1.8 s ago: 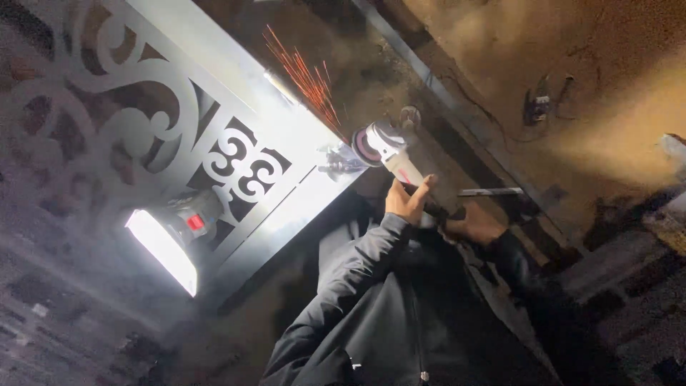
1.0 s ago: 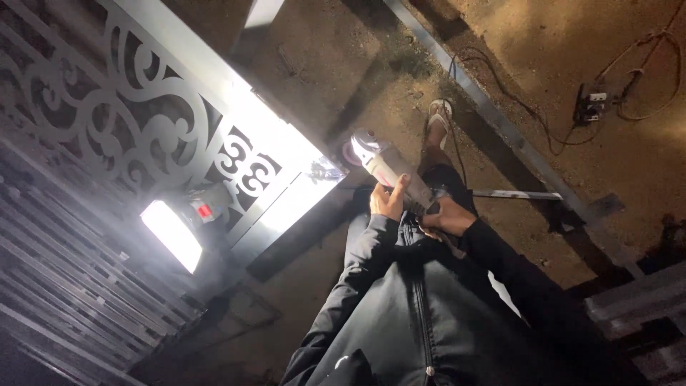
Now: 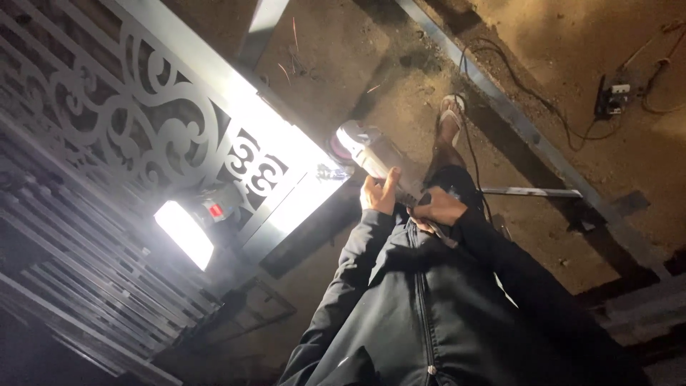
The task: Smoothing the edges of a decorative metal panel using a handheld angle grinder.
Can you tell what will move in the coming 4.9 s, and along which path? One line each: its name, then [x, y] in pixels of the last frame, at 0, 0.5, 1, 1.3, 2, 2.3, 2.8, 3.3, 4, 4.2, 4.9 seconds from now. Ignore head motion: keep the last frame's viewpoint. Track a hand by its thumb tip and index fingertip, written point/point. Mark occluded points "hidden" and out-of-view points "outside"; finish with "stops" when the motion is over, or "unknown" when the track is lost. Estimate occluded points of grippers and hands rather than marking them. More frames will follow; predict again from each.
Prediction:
angle grinder: [381, 163] [372, 157] [394, 197] [383, 228] [358, 214] [359, 219] [356, 220] [356, 224] [348, 220] [348, 230] [354, 216]
left hand: [396, 169]/[384, 180] [388, 168]/[377, 177] [411, 233]/[409, 216] [368, 263]/[379, 241] [336, 249]/[343, 229] [336, 252]/[343, 232] [337, 253]/[342, 233] [349, 258]/[352, 237] [347, 248]/[344, 230] [346, 253]/[344, 236] [338, 242]/[340, 227]
right hand: [410, 216]/[419, 224] [402, 214]/[412, 222] [417, 267]/[438, 244] [395, 291]/[423, 274] [378, 274]/[403, 261] [374, 277]/[403, 262] [380, 280]/[405, 259] [366, 280]/[393, 262] [356, 277]/[377, 258] [360, 281]/[383, 263] [371, 270]/[395, 255]

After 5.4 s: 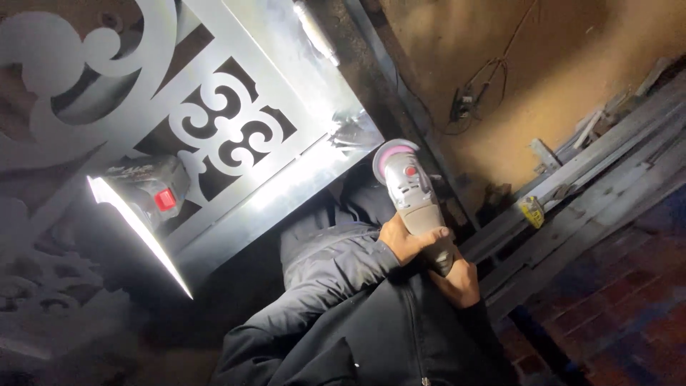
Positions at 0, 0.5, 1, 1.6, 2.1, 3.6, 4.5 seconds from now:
angle grinder: [417, 206] [419, 168] [447, 159] [455, 156] [445, 153] [406, 137] [430, 152]
left hand: [447, 229]/[417, 215] [453, 179]/[426, 179] [475, 177]/[449, 171] [480, 175]/[452, 173] [472, 172]/[445, 165] [440, 156]/[412, 155] [460, 173]/[430, 171]
right hand: [418, 265]/[439, 253] [468, 205]/[479, 202] [515, 197]/[523, 186] [526, 196]/[533, 183] [510, 191]/[519, 173] [473, 182]/[482, 173] [498, 197]/[505, 188]

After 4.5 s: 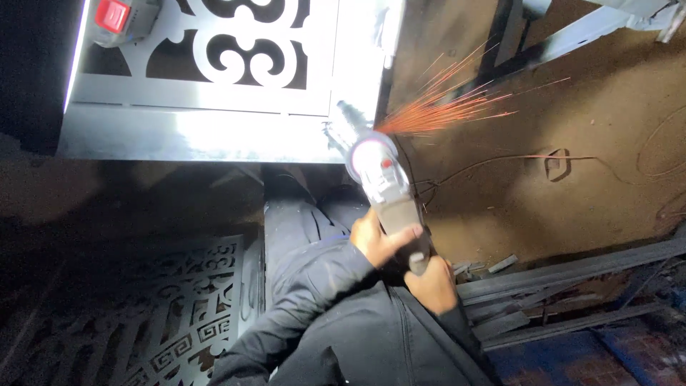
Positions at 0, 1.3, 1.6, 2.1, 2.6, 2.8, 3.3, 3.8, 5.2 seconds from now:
angle grinder: [392, 199] [399, 196] [381, 168] [395, 188] [361, 188] [385, 211] [403, 227] [387, 208] [401, 215]
left hand: [420, 229]/[390, 214] [424, 222]/[396, 206] [411, 200]/[382, 187] [422, 218]/[392, 201] [386, 217]/[364, 199] [405, 237]/[386, 216] [421, 254]/[405, 232] [409, 239]/[386, 224] [420, 245]/[406, 224]
right hand: [415, 275]/[423, 271] [419, 265]/[423, 258] [407, 246]/[410, 238] [411, 259]/[420, 259] [388, 260]/[402, 258] [401, 276]/[413, 277] [413, 292]/[429, 290] [404, 280]/[420, 275] [417, 286]/[426, 279]

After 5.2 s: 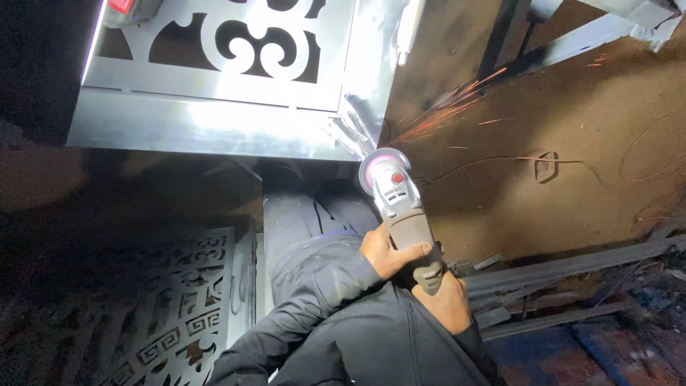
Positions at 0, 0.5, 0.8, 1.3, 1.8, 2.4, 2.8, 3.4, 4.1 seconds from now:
angle grinder: [405, 214] [408, 209] [407, 213] [417, 202] [418, 183] [409, 183] [416, 171] [409, 171] [378, 214]
left hand: [426, 245]/[410, 224] [428, 243]/[408, 220] [429, 244]/[411, 222] [437, 234]/[413, 214] [444, 219]/[417, 200] [440, 218]/[416, 198] [439, 212]/[414, 192] [439, 206]/[414, 188] [402, 248]/[376, 228]
right hand: [419, 285]/[427, 278] [419, 283]/[431, 274] [423, 285]/[435, 277] [440, 267]/[446, 266] [437, 236]/[450, 226] [439, 238]/[449, 235] [432, 234]/[443, 224] [438, 230]/[444, 220] [381, 284]/[387, 287]

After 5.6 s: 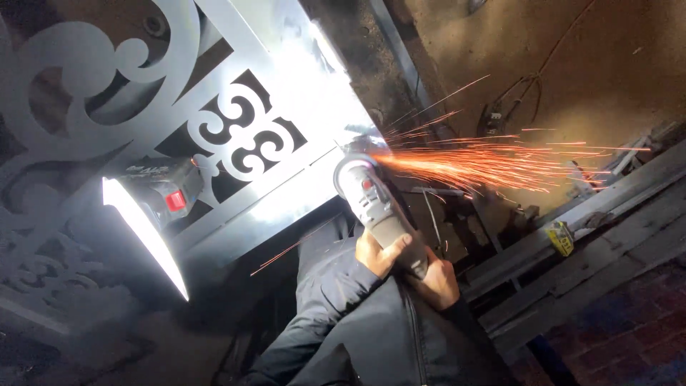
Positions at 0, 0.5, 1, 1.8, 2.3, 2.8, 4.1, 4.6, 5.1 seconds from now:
angle grinder: [384, 217] [378, 201] [387, 218] [390, 221] [412, 226] [403, 225] [401, 216] [433, 191] [436, 147]
left hand: [406, 234]/[384, 220] [401, 227]/[378, 214] [417, 242]/[391, 229] [420, 242]/[398, 227] [440, 255]/[414, 236] [434, 247]/[408, 233] [430, 245]/[407, 230] [474, 225]/[444, 204] [485, 176]/[459, 160]
right hand: [407, 274]/[416, 253] [399, 263]/[412, 244] [400, 278]/[412, 258] [400, 281]/[410, 261] [410, 284]/[428, 268] [405, 287]/[419, 267] [407, 285]/[423, 265] [461, 252]/[472, 256] [514, 166]/[523, 159]

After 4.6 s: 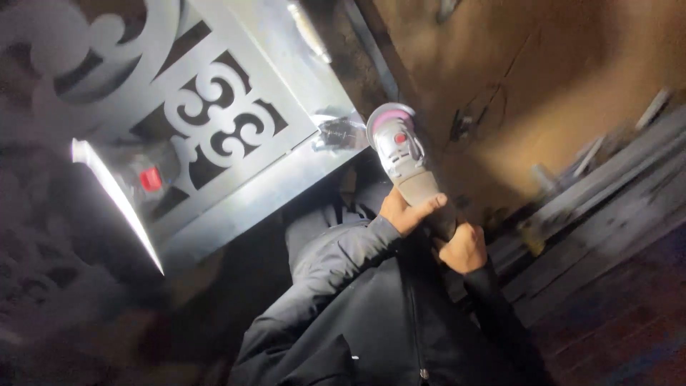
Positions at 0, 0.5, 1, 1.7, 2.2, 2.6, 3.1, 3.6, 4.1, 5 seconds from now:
angle grinder: [411, 174] [411, 133] [417, 129] [406, 139] [404, 144] [401, 133] [394, 142] [391, 123] [384, 123] [384, 141]
left hand: [450, 196]/[421, 183] [457, 151]/[433, 142] [460, 142]/[431, 135] [446, 146]/[421, 140] [446, 152]/[420, 146] [441, 146]/[417, 143] [432, 146]/[410, 147] [426, 133]/[407, 139] [414, 134]/[397, 138] [414, 141]/[399, 147]
right hand: [439, 236]/[450, 239] [484, 153]/[492, 146] [481, 157]/[484, 145] [468, 162]/[469, 148] [464, 163]/[465, 150] [452, 161]/[460, 146] [456, 155]/[459, 147] [451, 162]/[455, 151] [442, 149]/[448, 142] [452, 163]/[453, 150]

